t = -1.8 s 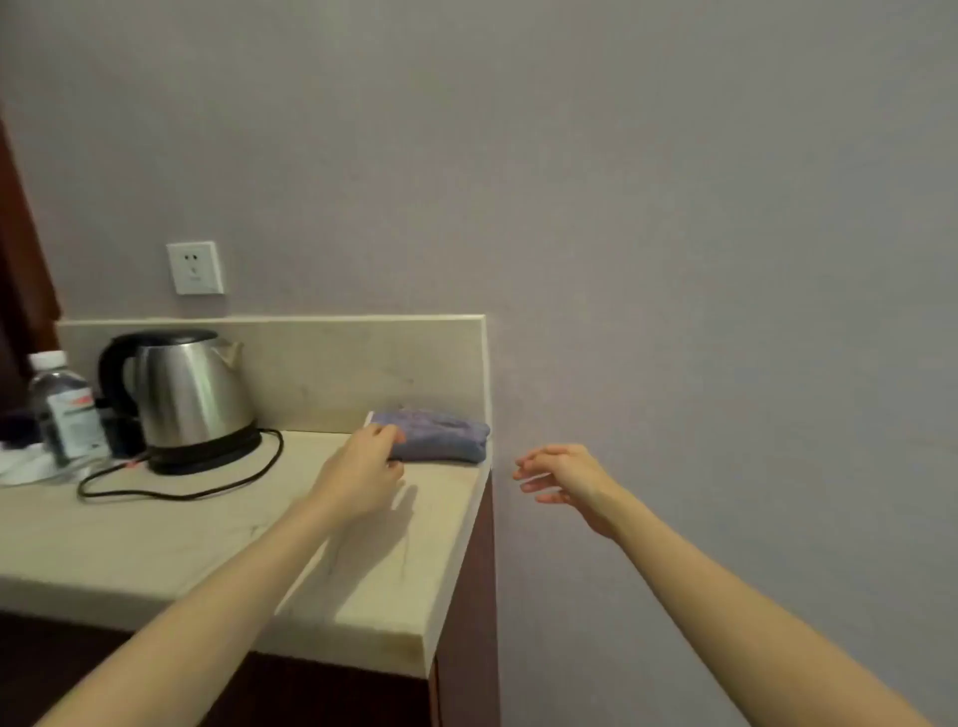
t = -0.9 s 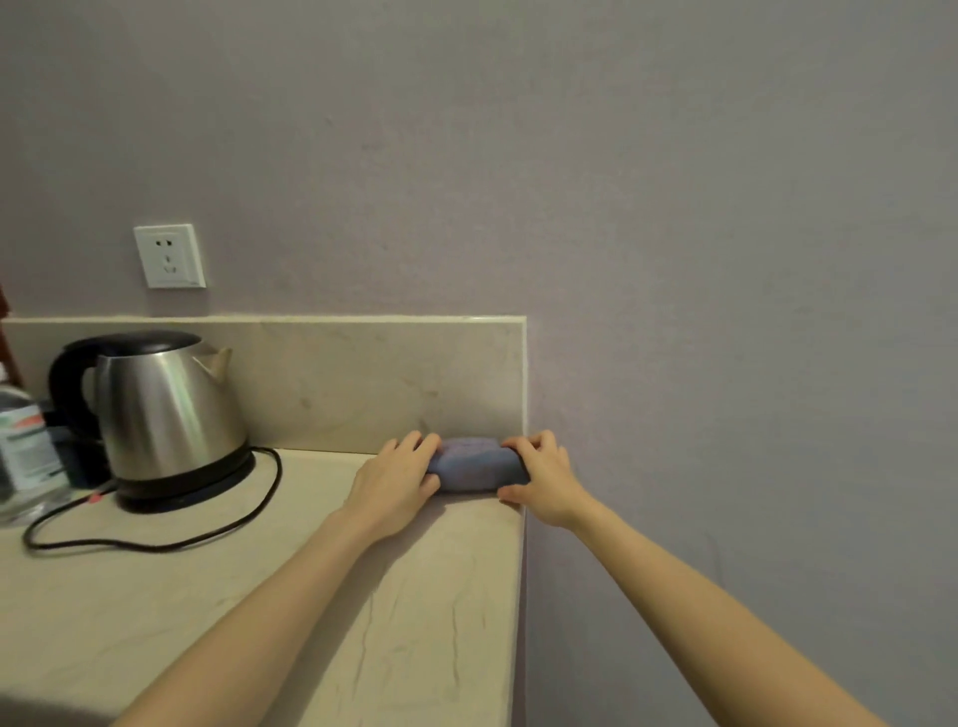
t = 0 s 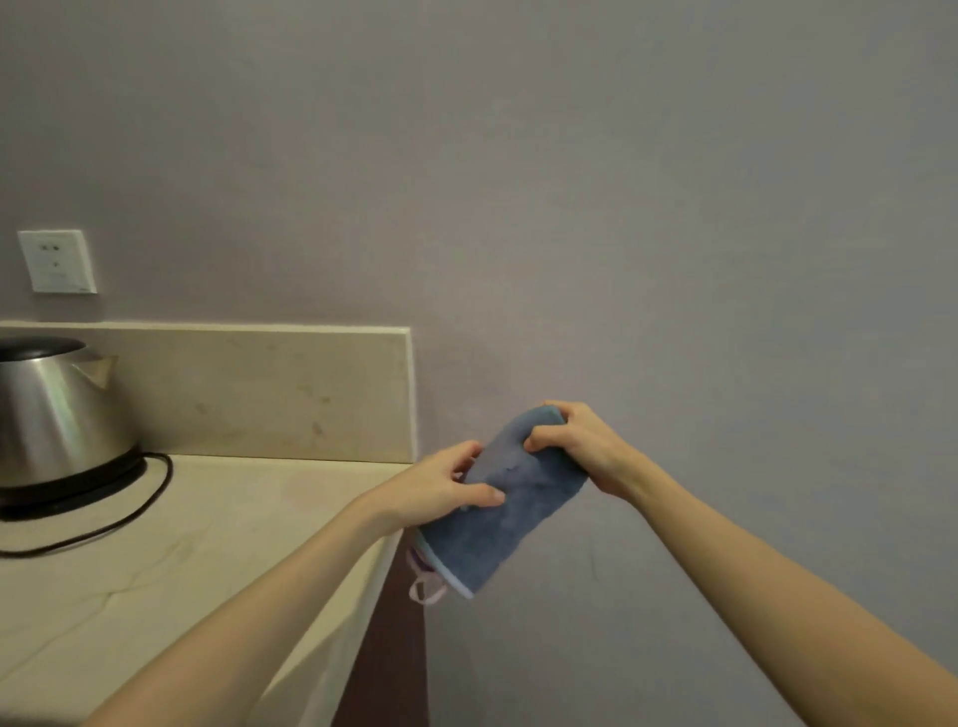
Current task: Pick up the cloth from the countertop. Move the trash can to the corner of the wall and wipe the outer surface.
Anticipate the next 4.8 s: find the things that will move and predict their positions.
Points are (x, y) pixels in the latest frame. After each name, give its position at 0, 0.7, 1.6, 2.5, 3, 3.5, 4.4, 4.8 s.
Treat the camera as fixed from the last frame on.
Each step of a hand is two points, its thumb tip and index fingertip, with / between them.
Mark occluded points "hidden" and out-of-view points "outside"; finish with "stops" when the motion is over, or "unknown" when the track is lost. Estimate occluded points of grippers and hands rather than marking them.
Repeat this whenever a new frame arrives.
folded blue-gray cloth: (501, 502) (680, 577) outside outside outside outside outside outside
left hand: (506, 496)/(490, 478) (672, 564)/(662, 559) outside outside outside outside outside outside
right hand: (527, 448)/(521, 439) (680, 535)/(668, 529) (666, 697)/(657, 696) outside outside outside outside outside

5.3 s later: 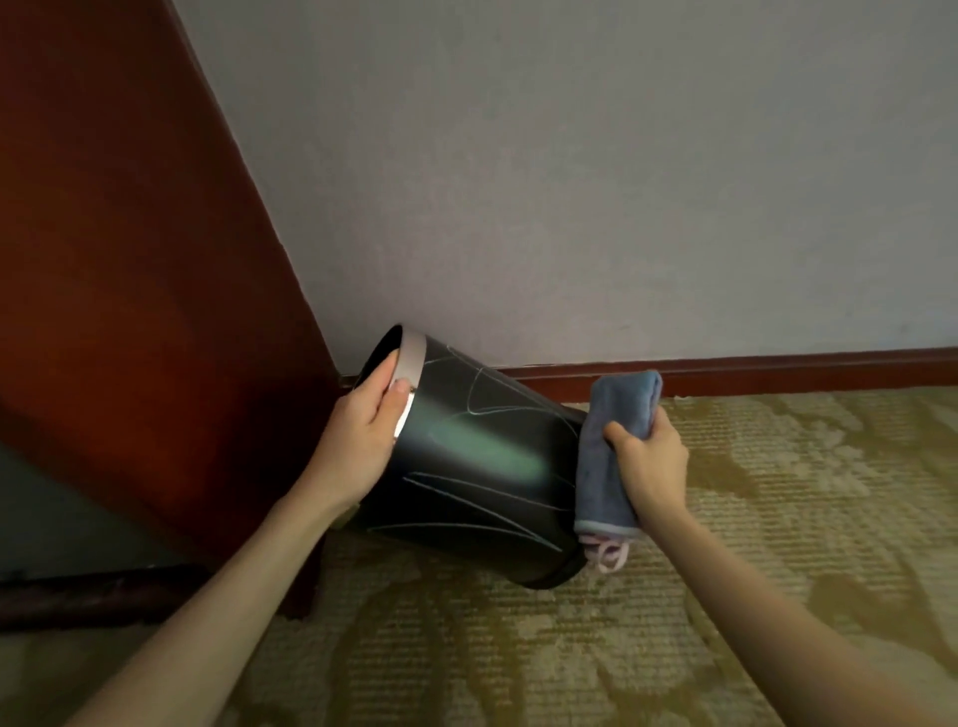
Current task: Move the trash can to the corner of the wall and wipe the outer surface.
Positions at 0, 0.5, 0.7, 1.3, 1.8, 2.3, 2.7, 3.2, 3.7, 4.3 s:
folded blue-gray cloth: (609, 462) (571, 480) (569, 491) (589, 419) (600, 454) (568, 458) (579, 413) (581, 422) (560, 470) (574, 424)
black trash can with silver rim: (467, 462) (448, 438) (452, 438) (465, 454) (471, 438) (447, 433) (465, 445) (469, 449) (449, 433) (472, 454)
left hand: (405, 378)/(402, 336) (405, 340)/(413, 316) (419, 355)/(437, 328) (411, 396)/(408, 337) (446, 350)/(449, 317) (403, 362)/(403, 390) (410, 382)/(399, 398) (424, 384)/(397, 393) (433, 383)/(401, 404) (437, 431)/(401, 447)
right hand: (609, 425)/(622, 414) (570, 457)/(590, 446) (566, 468)/(587, 452) (573, 381)/(592, 382) (599, 423)/(618, 417) (562, 427)/(585, 422) (560, 371)/(586, 374) (568, 384)/(588, 384) (559, 446)/(588, 447) (556, 380)/(580, 385)

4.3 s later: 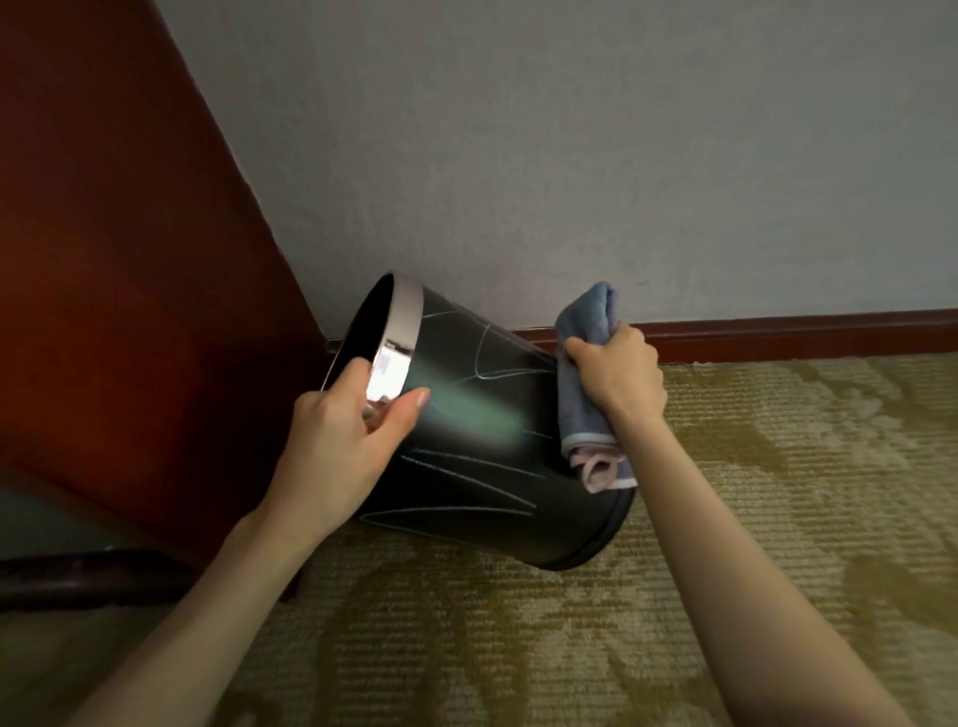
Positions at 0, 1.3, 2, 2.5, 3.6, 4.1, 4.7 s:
folded blue-gray cloth: (587, 390) (550, 374) (562, 348) (544, 371) (511, 320) (488, 302) (552, 320)
black trash can with silver rim: (473, 426) (473, 417) (468, 412) (483, 406) (469, 403) stops
left hand: (425, 394)/(384, 414) (436, 364)/(398, 398) (490, 352)/(443, 383) (491, 331)/(449, 361) (472, 304)/(444, 340) (446, 314)/(422, 353) (447, 323)/(416, 363)
right hand: (568, 339)/(595, 345) (537, 326)/(561, 332) (549, 303)/(567, 312) (535, 327)/(556, 327) (508, 282)/(528, 285) (472, 252)/(493, 261) (518, 294)/(550, 293)

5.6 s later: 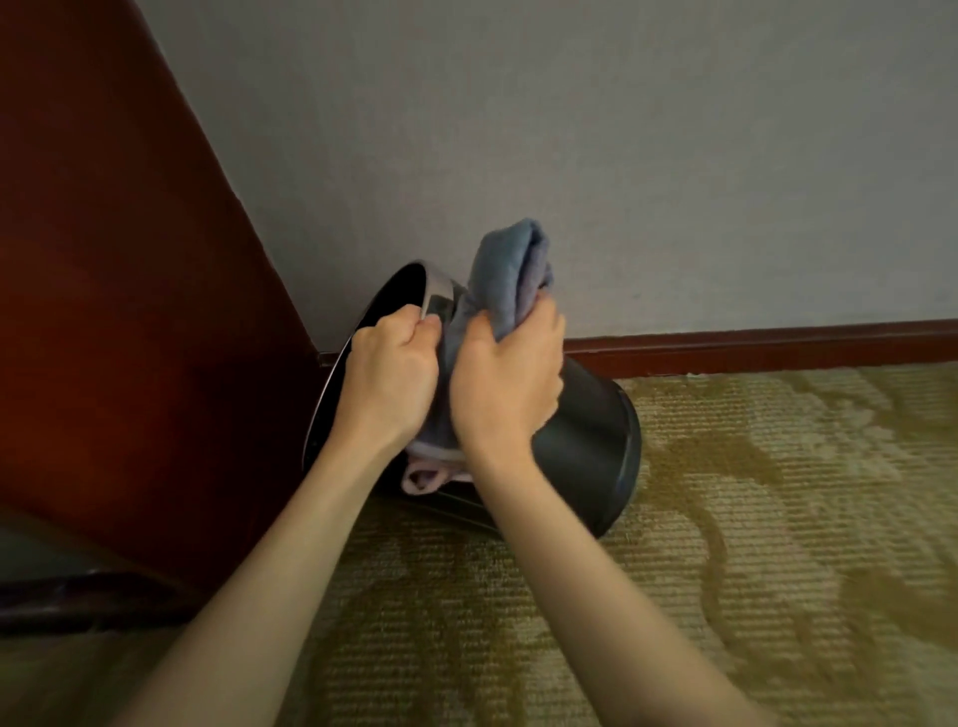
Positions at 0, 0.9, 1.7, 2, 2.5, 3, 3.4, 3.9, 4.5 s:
folded blue-gray cloth: (476, 342) (620, 418) (759, 512) (764, 532) (727, 554) (700, 527) (635, 469) (532, 473) (582, 422)
black trash can with silver rim: (472, 408) (473, 414) (618, 464) (633, 473) (623, 473) (555, 504) (483, 483) (446, 446) (446, 456)
left hand: (422, 305)/(423, 350) (413, 309)/(407, 356) (763, 478)/(737, 473) (672, 508)/(638, 486) (584, 521)/(538, 498) (631, 469)/(559, 506) (494, 371)/(446, 434) (395, 310)/(376, 371) (377, 344)/(347, 411)
right hand: (489, 304)/(513, 302) (618, 380)/(632, 377) (757, 473)/(771, 485) (767, 493)/(783, 509) (732, 513)/(745, 531) (704, 488)/(713, 503) (639, 428)/(645, 429) (528, 447)/(568, 424) (574, 375)/(583, 379)

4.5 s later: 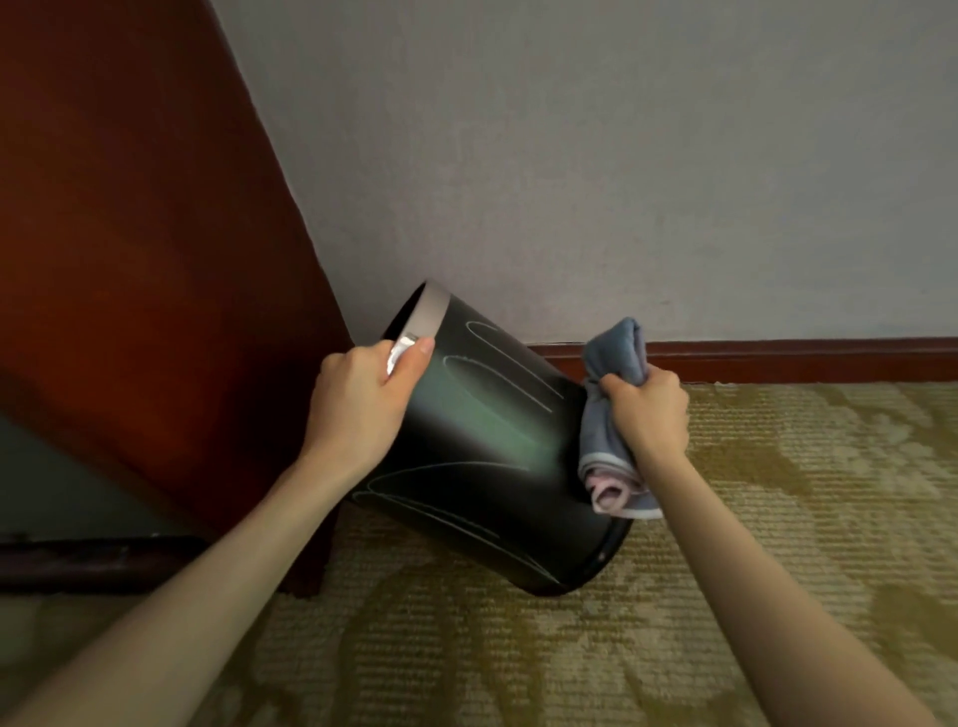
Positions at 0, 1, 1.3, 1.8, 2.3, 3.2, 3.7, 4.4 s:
folded blue-gray cloth: (609, 420) (593, 457) (607, 400) (582, 400) (567, 438) (593, 390) (544, 421) (561, 363)
black trash can with silver rim: (482, 441) (486, 438) (507, 443) (492, 436) (503, 432) (501, 441) (501, 433) (478, 458)
left hand: (423, 334)/(393, 395) (476, 328)/(439, 383) (492, 346)/(454, 401) (465, 327)/(433, 382) (485, 323)/(453, 381) (495, 345)/(457, 404) (504, 310)/(477, 361) (461, 392)/(431, 455)
right hand: (603, 374)/(612, 379) (588, 419)/(619, 416) (596, 355)/(617, 363) (590, 358)/(612, 355) (563, 400)/(594, 405) (594, 346)/(608, 348) (542, 389)/(570, 384) (530, 329)/(557, 330)

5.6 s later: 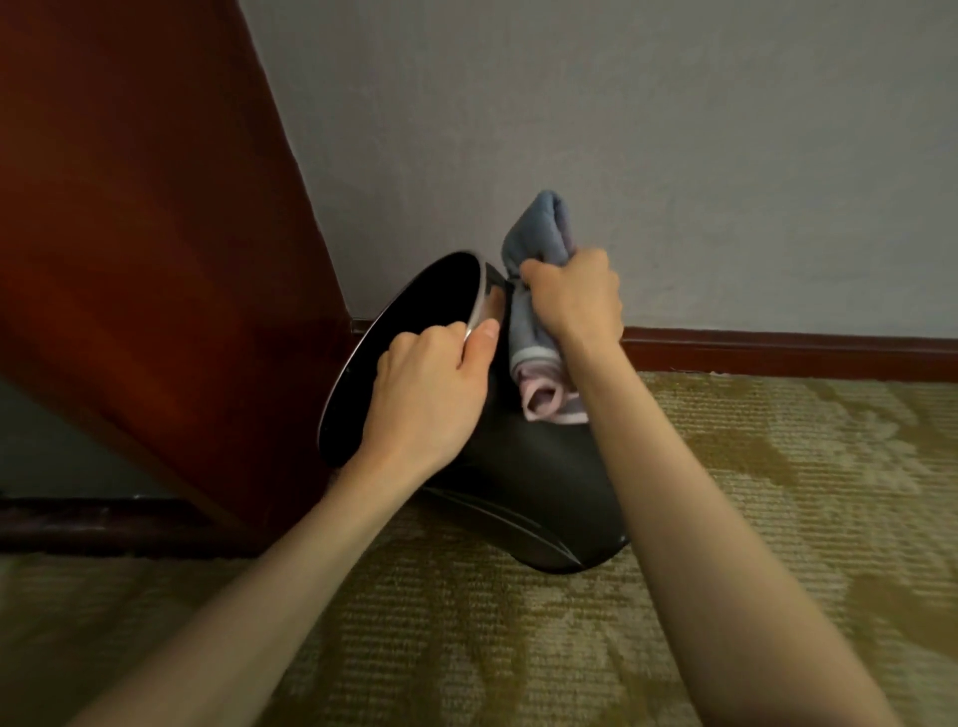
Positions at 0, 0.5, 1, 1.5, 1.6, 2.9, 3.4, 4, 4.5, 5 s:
folded blue-gray cloth: (537, 307) (553, 299) (509, 358) (562, 306) (568, 311) (546, 366) (652, 404) (687, 386) (620, 377) (627, 390)
black trash can with silver rim: (482, 418) (486, 422) (479, 408) (490, 409) (490, 406) (470, 393) (512, 384) (510, 388) (470, 420) (498, 415)
left hand: (489, 310)/(467, 379) (505, 318)/(473, 387) (465, 268)/(440, 336) (490, 273)/(458, 337) (486, 268)/(455, 330) (421, 264)/(408, 312) (459, 386)/(443, 409) (465, 341)/(445, 385) (357, 326)/(352, 394) (453, 300)/(409, 343)
right hand: (524, 261)/(541, 269) (536, 262)/(553, 266) (505, 322)/(536, 312) (540, 265)/(566, 270) (547, 273)/(571, 279) (539, 332)/(566, 330) (652, 362)/(670, 361) (681, 349)/(691, 356) (603, 341)/(617, 347) (611, 352)/(622, 353)

